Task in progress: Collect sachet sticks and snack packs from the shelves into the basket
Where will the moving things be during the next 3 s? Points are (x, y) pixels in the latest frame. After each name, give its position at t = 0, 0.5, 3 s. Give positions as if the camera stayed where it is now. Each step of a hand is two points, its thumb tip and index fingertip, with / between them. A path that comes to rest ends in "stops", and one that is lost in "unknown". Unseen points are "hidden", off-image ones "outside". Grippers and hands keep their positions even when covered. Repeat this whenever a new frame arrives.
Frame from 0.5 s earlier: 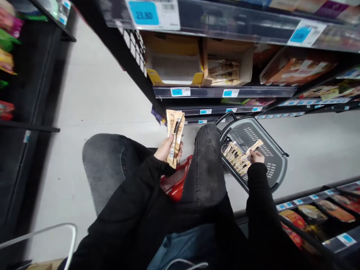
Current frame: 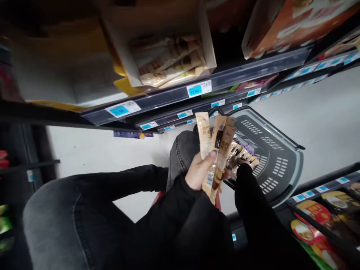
left hand: (216, 152)/(222, 153) (229, 149)/(225, 150) (235, 161)/(232, 154)

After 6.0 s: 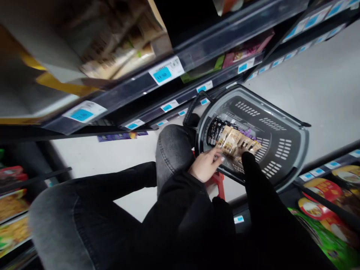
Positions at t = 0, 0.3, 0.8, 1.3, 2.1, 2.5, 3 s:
bunch of beige sachet sticks: (115, 43) (115, 43) (111, 52) (141, 46) (132, 128) (125, 186) (127, 181)
left hand: (224, 159)/(224, 154) (223, 161)/(224, 155) (126, 196)/(136, 189) (126, 181)/(134, 174) (130, 183)/(138, 176) (91, 210)/(119, 183) (121, 204)/(136, 183)

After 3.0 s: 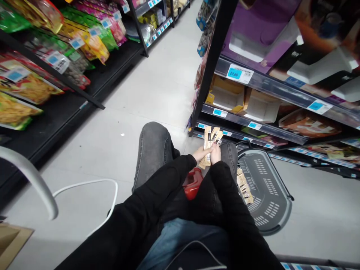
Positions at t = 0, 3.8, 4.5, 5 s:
bunch of beige sachet sticks: (210, 145) (259, 166) (259, 160) (257, 159)
beige sachet stick: hidden hidden (256, 186) (245, 185)
left hand: (216, 150)/(214, 149) (262, 175)/(256, 168) (262, 166)/(256, 167) (261, 164)/(254, 165)
right hand: (212, 142)/(209, 142) (263, 181)/(259, 181) (257, 183)/(256, 187) (241, 183)/(241, 186)

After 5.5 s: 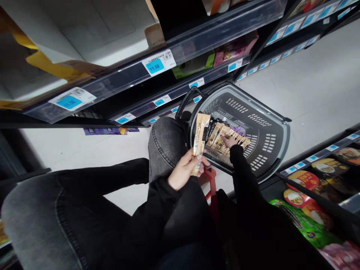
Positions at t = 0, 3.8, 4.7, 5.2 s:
bunch of beige sachet sticks: (199, 142) (222, 143) stops
bunch of green sachet sticks: hidden hidden (116, 247) (100, 214)
left hand: (204, 154)/(205, 151) (179, 154)/(192, 151) (93, 241)/(121, 210) (82, 210)/(104, 198)

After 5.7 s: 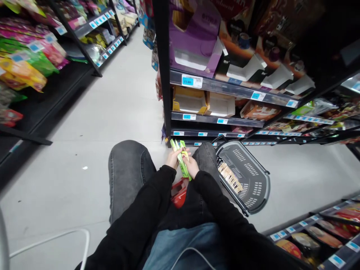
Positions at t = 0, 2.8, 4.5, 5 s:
bunch of green sachet sticks: (182, 158) (223, 153) (220, 145) (220, 146)
left hand: (184, 149)/(185, 146) (226, 153)/(226, 152) (222, 141)/(222, 144) (218, 138)/(222, 144)

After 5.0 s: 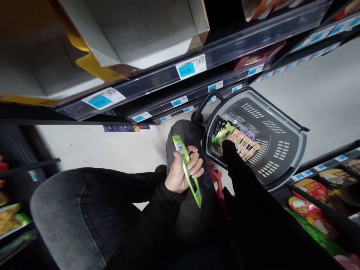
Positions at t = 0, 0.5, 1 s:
bunch of green sachet sticks: (187, 170) (191, 166) (218, 164)
left hand: (177, 151)/(196, 152) (181, 148)/(196, 148) (225, 167)/(218, 164)

